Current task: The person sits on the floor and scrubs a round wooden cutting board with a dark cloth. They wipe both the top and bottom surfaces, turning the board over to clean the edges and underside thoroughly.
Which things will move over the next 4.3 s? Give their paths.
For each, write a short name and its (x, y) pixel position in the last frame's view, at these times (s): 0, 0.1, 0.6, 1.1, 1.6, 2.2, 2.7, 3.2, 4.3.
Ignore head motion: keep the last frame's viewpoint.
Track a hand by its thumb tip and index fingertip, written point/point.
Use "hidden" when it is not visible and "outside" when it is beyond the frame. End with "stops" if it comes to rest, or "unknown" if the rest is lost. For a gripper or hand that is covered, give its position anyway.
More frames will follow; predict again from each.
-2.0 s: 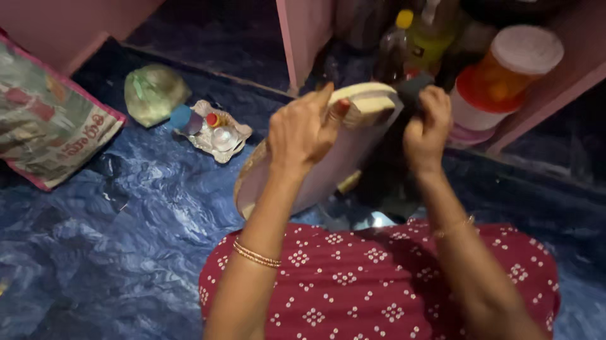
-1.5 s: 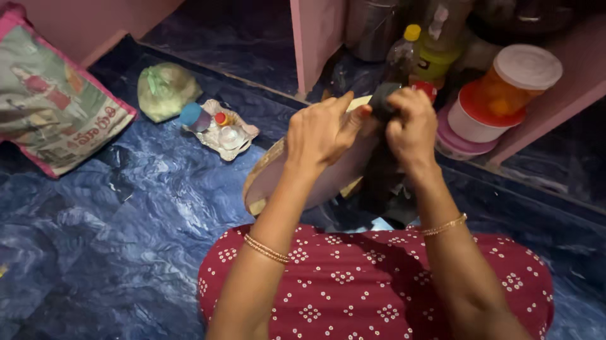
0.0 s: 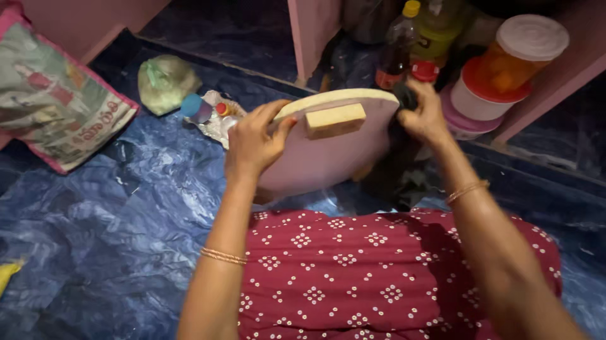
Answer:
round wooden board with feet: (320, 144) (324, 140) (339, 130) (345, 128) (339, 122) (335, 127) (341, 130) (336, 129) (344, 131)
dark cloth: (402, 146) (407, 140) (414, 132) (395, 127) (381, 128) (388, 129) (416, 150) (374, 117) (409, 121)
left hand: (293, 118)/(287, 103) (286, 123)/(278, 110) (323, 95)/(321, 93) (326, 100)/(320, 101) (315, 102)/(306, 105) (313, 108)/(304, 111) (304, 116)/(300, 116) (304, 117)/(299, 117) (272, 164)/(268, 146)
right hand: (403, 112)/(404, 88) (404, 100)/(403, 77) (420, 88)/(424, 65) (373, 114)/(361, 96) (369, 124)/(372, 98) (389, 106)/(408, 80) (439, 98)/(441, 79) (376, 102)/(373, 82) (408, 78)/(408, 61)

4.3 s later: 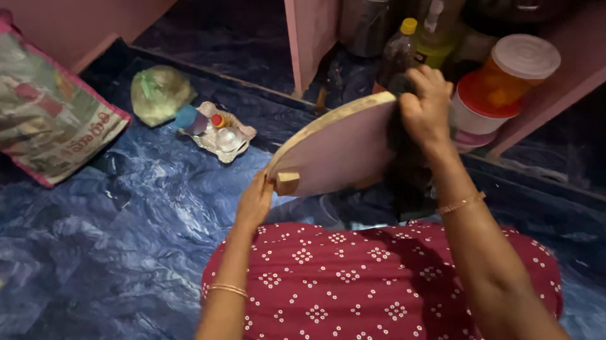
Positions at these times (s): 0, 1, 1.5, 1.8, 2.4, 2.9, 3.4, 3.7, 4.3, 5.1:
round wooden board with feet: (343, 146) (344, 141) (340, 141) (342, 137) (337, 135) (333, 140) (331, 140) (327, 140) (330, 143) (338, 149)
dark cloth: (407, 137) (390, 135) (385, 118) (382, 159) (373, 148) (381, 160) (377, 153) (379, 149) (405, 150) (394, 139)
left hand: (270, 180)/(266, 161) (349, 90)/(345, 87) (340, 95)/(337, 90) (336, 96)/(333, 93) (317, 97)/(316, 92) (323, 104)/(321, 99) (313, 104)/(310, 99) (310, 105)/(308, 98) (312, 108)/(308, 98) (333, 117)/(329, 112)
right hand: (406, 95)/(405, 80) (366, 140)/(378, 113) (365, 103)/(384, 78) (356, 148)/(369, 127) (346, 144)/(360, 117) (383, 128)/(405, 108) (367, 137)/(371, 111) (371, 133)/(375, 108) (420, 124)/(441, 99) (381, 126)/(393, 107)

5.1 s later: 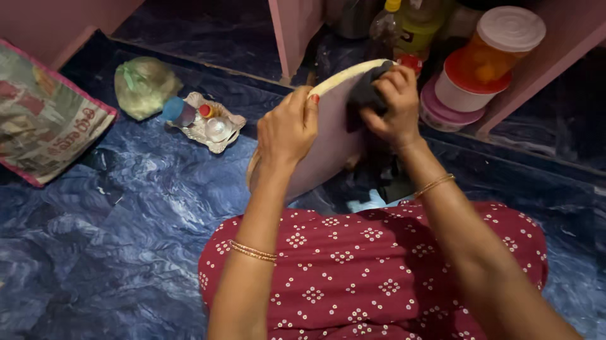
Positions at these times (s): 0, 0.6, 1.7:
dark cloth: (381, 118) (402, 130) (401, 124)
left hand: (316, 97)/(313, 93) (295, 106)/(294, 100) (264, 148)/(263, 138)
right hand: (367, 105)/(378, 84) (414, 92)/(408, 77) (398, 72)/(399, 57)

